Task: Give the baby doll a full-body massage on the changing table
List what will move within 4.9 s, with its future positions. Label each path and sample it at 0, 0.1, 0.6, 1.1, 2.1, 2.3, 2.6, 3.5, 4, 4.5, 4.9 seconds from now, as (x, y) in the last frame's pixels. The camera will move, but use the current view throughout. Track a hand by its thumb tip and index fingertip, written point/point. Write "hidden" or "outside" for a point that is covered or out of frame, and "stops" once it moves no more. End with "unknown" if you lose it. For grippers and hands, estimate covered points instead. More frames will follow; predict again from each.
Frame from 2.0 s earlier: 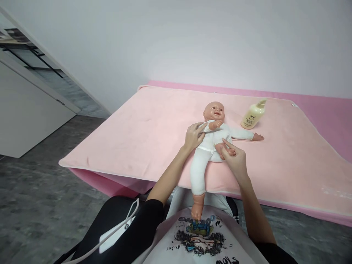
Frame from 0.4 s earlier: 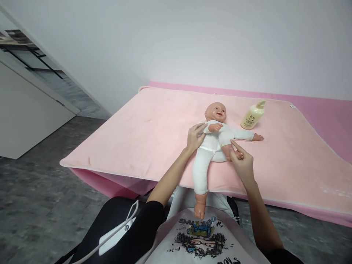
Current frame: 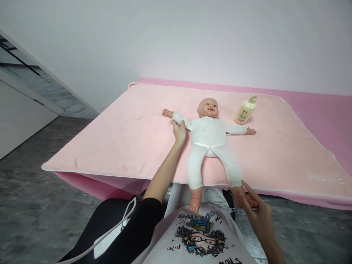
left hand: (183, 120)/(177, 116) (181, 120)/(170, 115) unknown
right hand: (240, 196)/(241, 184) (240, 196)/(242, 186) (244, 205)/(244, 196) (244, 218)/(244, 204) (254, 152)/(251, 149) (236, 137)/(233, 136) (225, 129)/(223, 127) stops

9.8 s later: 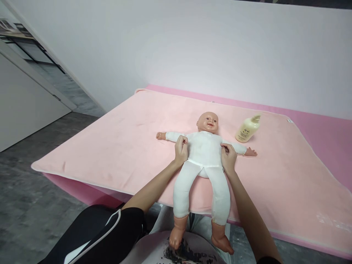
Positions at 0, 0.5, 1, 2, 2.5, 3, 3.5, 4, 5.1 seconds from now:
left hand: (186, 143)/(186, 145) (185, 144)/(187, 142) (185, 143)/(187, 140) (186, 144)/(188, 138) (188, 144)/(188, 138) (186, 144)/(188, 141) (186, 145)/(187, 138) (186, 144)/(186, 138) (186, 145)/(191, 141)

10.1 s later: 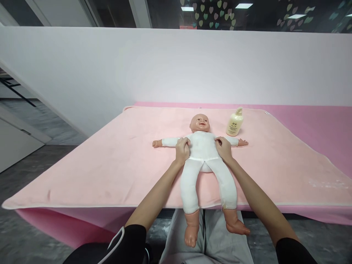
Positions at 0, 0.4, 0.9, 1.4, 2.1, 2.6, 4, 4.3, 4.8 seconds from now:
left hand: (186, 145)/(188, 147) (187, 145)/(189, 148) (186, 145)/(190, 148) (186, 145)/(189, 148) (189, 144)/(192, 139) (170, 140)/(169, 137) (152, 135)/(159, 134) (157, 134)/(159, 134) (153, 135)/(158, 135)
right hand: (218, 142)/(214, 142) (218, 141)/(214, 142) (218, 141)/(214, 142) (218, 141)/(214, 142) (223, 148)/(221, 153) (243, 138)/(244, 138) (243, 135)/(243, 137) (243, 135)/(243, 136) (246, 134)/(243, 136)

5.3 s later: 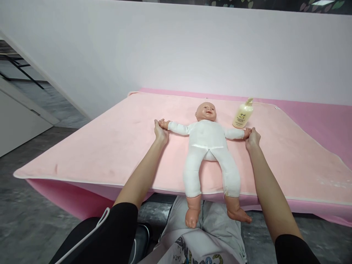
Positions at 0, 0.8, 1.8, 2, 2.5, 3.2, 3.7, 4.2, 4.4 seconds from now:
left hand: (155, 120)/(164, 120) (165, 118)/(163, 123) (161, 119)/(163, 122) (156, 121)/(163, 120) (159, 119)/(163, 121) (153, 121)/(162, 121) (155, 118)/(163, 121) (154, 119)/(163, 121) (163, 118)/(164, 122)

